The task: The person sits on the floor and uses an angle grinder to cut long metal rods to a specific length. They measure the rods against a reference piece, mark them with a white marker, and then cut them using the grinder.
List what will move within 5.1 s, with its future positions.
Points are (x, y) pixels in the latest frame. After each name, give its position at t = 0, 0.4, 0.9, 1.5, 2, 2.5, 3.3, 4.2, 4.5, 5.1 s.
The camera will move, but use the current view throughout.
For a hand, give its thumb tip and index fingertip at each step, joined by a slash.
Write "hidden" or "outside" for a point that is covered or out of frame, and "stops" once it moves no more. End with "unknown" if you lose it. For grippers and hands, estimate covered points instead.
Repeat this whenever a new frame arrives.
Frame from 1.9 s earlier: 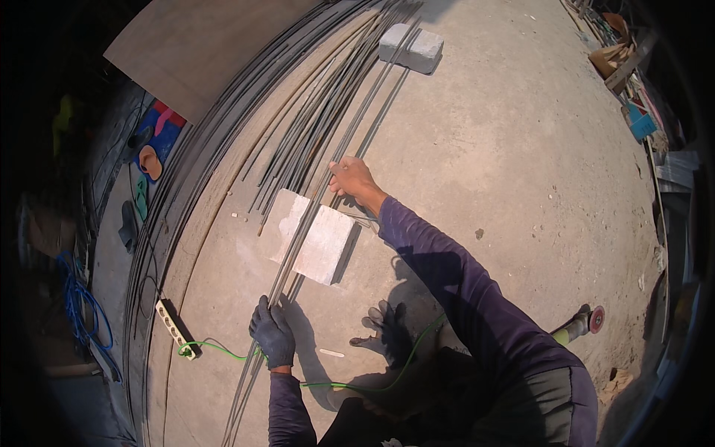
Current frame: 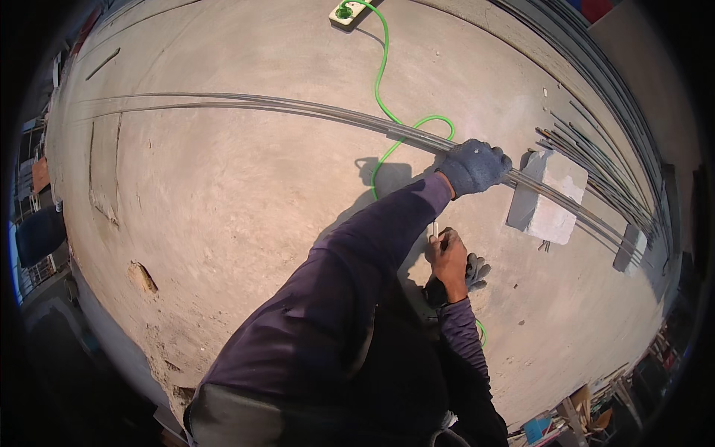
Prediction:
white chalk marker: (435, 229) (448, 151) (397, 130) (400, 134) (397, 127) (396, 139) (396, 151) (398, 125) (397, 157) (469, 273)
right hand: (435, 239)/(442, 241) (446, 163)/(450, 157) (399, 141)/(407, 143) (400, 143)/(407, 148) (397, 132)/(405, 137) (397, 148)/(404, 154) (396, 157)/(404, 160) (396, 130)/(403, 137) (399, 164)/(409, 170) (500, 233)/(488, 244)

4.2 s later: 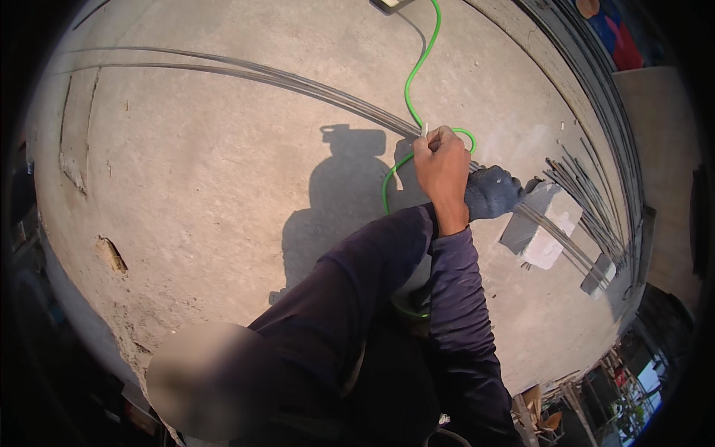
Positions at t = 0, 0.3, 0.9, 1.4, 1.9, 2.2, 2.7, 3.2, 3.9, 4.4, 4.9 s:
green angle grinder: hidden hidden hidden (436, 420) (436, 420) (436, 420) (436, 420) (436, 420) (436, 420) (436, 420) (393, 389)
white chalk marker: (425, 132) (416, 165) (458, 284) stops
short reference metal rod: hidden hidden (551, 229) (557, 248) (526, 294) (512, 288) (534, 312) stops
long metal rod: hidden hidden (463, 156) (493, 173) (500, 183) (428, 130) (440, 125) (530, 206) (526, 208) (536, 219) (547, 233)
long metal rod: hidden hidden (459, 159) (489, 177) (498, 187) (427, 133) (437, 129) (527, 209) (524, 211) (534, 222) (544, 233)
right hand: (424, 138)/(429, 147) (419, 174)/(427, 181) (494, 252)/(479, 258) (523, 200)/(511, 192) (498, 263)/(487, 261) (492, 270)/(481, 274) (464, 279)/(452, 282) (512, 283)/(500, 285) (572, 256)/(565, 242) (529, 316)/(520, 302) (388, 377)/(370, 376)

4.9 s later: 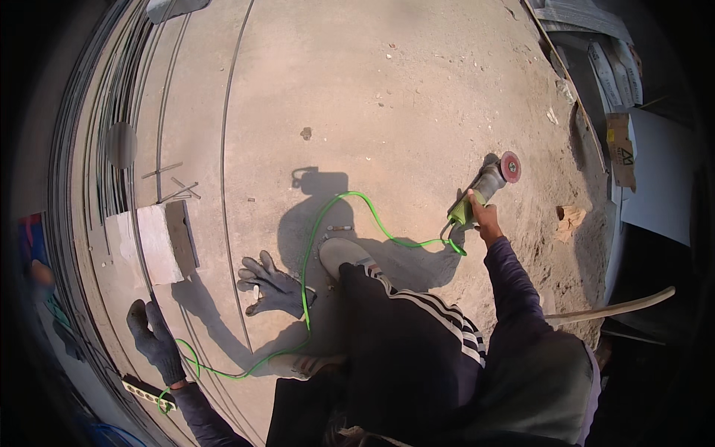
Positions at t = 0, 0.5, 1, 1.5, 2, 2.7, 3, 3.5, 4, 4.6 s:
green angle grinder: (483, 190) (498, 144) (325, 57) (231, 145) (178, 209) (124, 258) (118, 236) (135, 207) (127, 211) (128, 213)
long metal rod: (149, 285) (148, 352) (148, 352) (148, 352) (148, 352) (148, 352) (148, 345) (152, 282) stops
long metal rod: (152, 285) (148, 354) (148, 354) (148, 354) (148, 354) (148, 354) (149, 348) (154, 281) stops
left hand: (147, 307)/(139, 304) (214, 286)/(195, 270) (286, 200)/(266, 189) (308, 194)/(295, 195) (248, 177)/(243, 175) (164, 211)/(169, 208) (148, 232)/(159, 239) (156, 275)/(165, 283) stops
right hand: (470, 192)/(478, 207) (485, 154)/(484, 153) (342, 68)/(333, 70) (274, 146)/(278, 139) (273, 215)/(268, 181) (216, 242)/(192, 200) (200, 223)/(181, 186) (196, 218)/(178, 183) stops

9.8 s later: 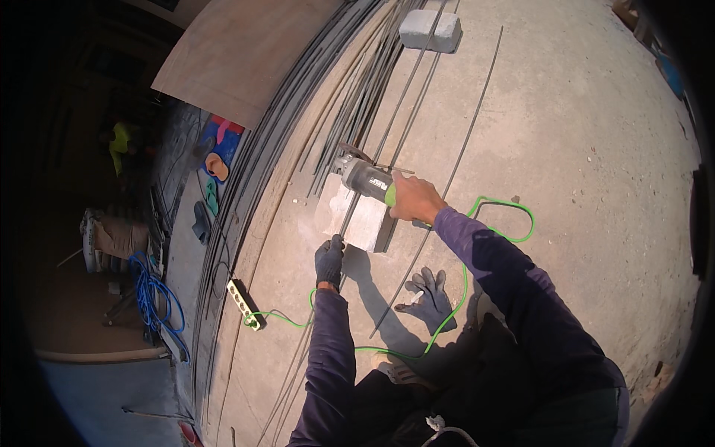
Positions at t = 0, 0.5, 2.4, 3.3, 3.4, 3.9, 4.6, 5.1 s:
green angle grinder: (371, 181) (482, 167) (508, 184) (465, 195) (445, 170) (392, 158) (372, 198) (431, 133)
long metal rod: (338, 236) (335, 241) (318, 286) (287, 295) (283, 309) stops
long metal rod: (342, 237) (319, 289) (319, 289) (319, 289) (319, 289) (331, 249) (340, 238) (340, 244)
left hand: (336, 235)/(343, 248) (321, 211)/(320, 218) (322, 272)/(327, 278) (319, 261)/(315, 256) (330, 263)/(324, 255) (351, 234)/(351, 242) (344, 241)/(346, 255) (363, 245)/(360, 238)
right hand: (396, 212)/(399, 182) (475, 196)/(478, 185) (497, 221)/(501, 209) (461, 239)/(472, 222) (447, 217)/(457, 199) (400, 200)/(405, 179) (395, 233)/(399, 198) (435, 173)/(445, 159)

